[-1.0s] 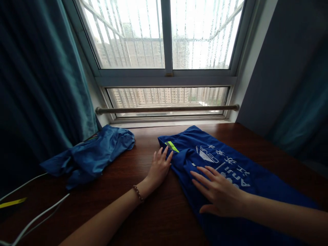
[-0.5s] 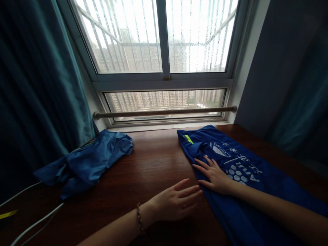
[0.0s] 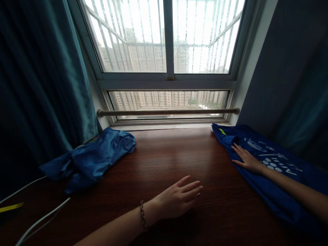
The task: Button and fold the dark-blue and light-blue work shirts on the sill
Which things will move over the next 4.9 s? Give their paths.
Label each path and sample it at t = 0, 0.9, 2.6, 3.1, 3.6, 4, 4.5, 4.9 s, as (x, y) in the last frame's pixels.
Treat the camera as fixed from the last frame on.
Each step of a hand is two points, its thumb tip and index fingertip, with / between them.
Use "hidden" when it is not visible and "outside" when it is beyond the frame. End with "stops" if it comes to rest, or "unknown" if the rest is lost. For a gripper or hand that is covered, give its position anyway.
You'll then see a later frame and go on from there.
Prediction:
dark-blue work shirt with white logo: (272, 166) (256, 157) stops
light-blue work shirt with neon stripe: (93, 158) hidden (178, 184) (203, 181) (194, 194) (187, 193) (185, 191) (185, 185)
right hand: (234, 161)/(232, 147) (190, 179)/(187, 176) (198, 166)/(199, 168) unknown

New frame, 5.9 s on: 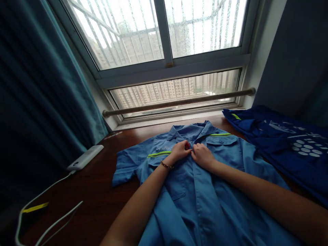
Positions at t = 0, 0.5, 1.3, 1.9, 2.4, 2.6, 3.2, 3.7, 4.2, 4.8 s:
left hand: (192, 150)/(190, 148) (192, 149)/(189, 148) (192, 148)/(192, 147) (193, 146)/(191, 146) (191, 149)/(189, 146) (193, 145)/(191, 144) (191, 144)/(189, 145) (190, 143)/(188, 143) (191, 142)/(187, 142) (192, 145)/(190, 141)
right hand: (193, 152)/(195, 152) (193, 153)/(199, 153) (192, 145)/(196, 148) (192, 144)/(191, 147) (192, 147)/(188, 146) (194, 143)/(192, 143) (192, 146)/(192, 146) (191, 145)/(193, 144) (193, 144)/(195, 142) (194, 142)/(195, 143)

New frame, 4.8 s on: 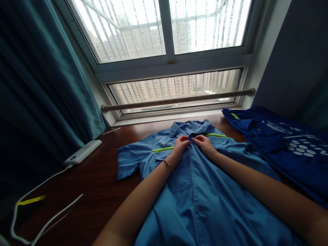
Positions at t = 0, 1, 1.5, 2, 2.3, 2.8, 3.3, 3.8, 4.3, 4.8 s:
light-blue work shirt with neon stripe: (194, 180) (195, 180) (195, 180) (198, 178) (192, 173) (191, 173) (191, 170) (191, 171) stops
left hand: (191, 142)/(189, 138) (192, 142)/(190, 140) (193, 142)/(190, 140) (195, 151)/(197, 141) (185, 147)/(189, 135) (186, 152)/(185, 140) (188, 154)/(189, 151) (186, 150)/(186, 151) (187, 148)/(184, 147) (184, 147)/(182, 146)
right hand: (194, 139)/(195, 140) (192, 144)/(194, 140) (192, 142)/(193, 141) (197, 141)/(198, 137) (185, 154)/(187, 153) (191, 154)/(190, 151) unknown

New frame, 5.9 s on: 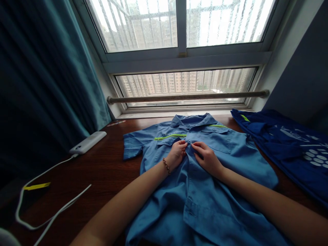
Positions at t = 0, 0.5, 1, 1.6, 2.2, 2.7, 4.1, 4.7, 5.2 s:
light-blue work shirt with neon stripe: (195, 171) (195, 171) (195, 171) (195, 171) (194, 172) (193, 161) (196, 163) stops
left hand: (189, 144)/(188, 142) (190, 144)/(187, 142) (190, 148)/(186, 141) (193, 147)/(188, 142) (192, 146)/(192, 144) (189, 144)/(189, 138) (197, 158)/(194, 155) (200, 159)/(195, 156) (202, 160)/(195, 157)
right hand: (196, 153)/(189, 146) (196, 153)/(190, 145) (196, 154)/(190, 147) (194, 154)/(191, 143) (185, 176)/(188, 172) (202, 157)/(201, 153) (198, 157)/(199, 153) (201, 157)/(197, 157) (200, 154)/(197, 154)

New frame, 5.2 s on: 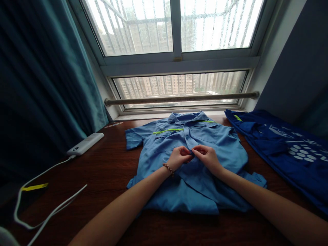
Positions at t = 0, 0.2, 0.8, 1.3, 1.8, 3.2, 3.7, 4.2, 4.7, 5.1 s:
left hand: (195, 156)/(189, 155) (195, 156)/(190, 155) (195, 156)/(192, 156) (195, 155)/(191, 155) (194, 155)/(191, 154) (192, 152)/(187, 152) (191, 153)/(186, 149) (190, 156)/(187, 150) (190, 152)/(187, 151) (190, 151)/(185, 149)

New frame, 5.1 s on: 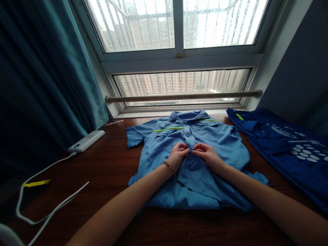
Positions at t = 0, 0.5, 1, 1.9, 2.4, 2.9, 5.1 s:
light-blue work shirt with neon stripe: (191, 159) (191, 158) (192, 158) (192, 158) (192, 159) (192, 159) (190, 145)
left hand: (192, 149)/(186, 147) (193, 150)/(187, 147) (193, 152)/(187, 146) (197, 156)/(192, 149) (194, 154)/(191, 150) (191, 159)/(190, 150) unknown
right hand: (194, 152)/(194, 149) (195, 150)/(197, 149) (194, 151)/(196, 150) (195, 149)/(197, 149) (183, 180)/(187, 166) (206, 156)/(200, 155) (218, 143)/(214, 142)

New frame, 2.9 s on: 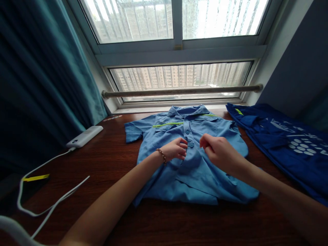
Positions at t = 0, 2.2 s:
light-blue work shirt with neon stripe: (191, 154) (188, 139)
right hand: (204, 151)/(198, 149) (216, 137)/(212, 136)

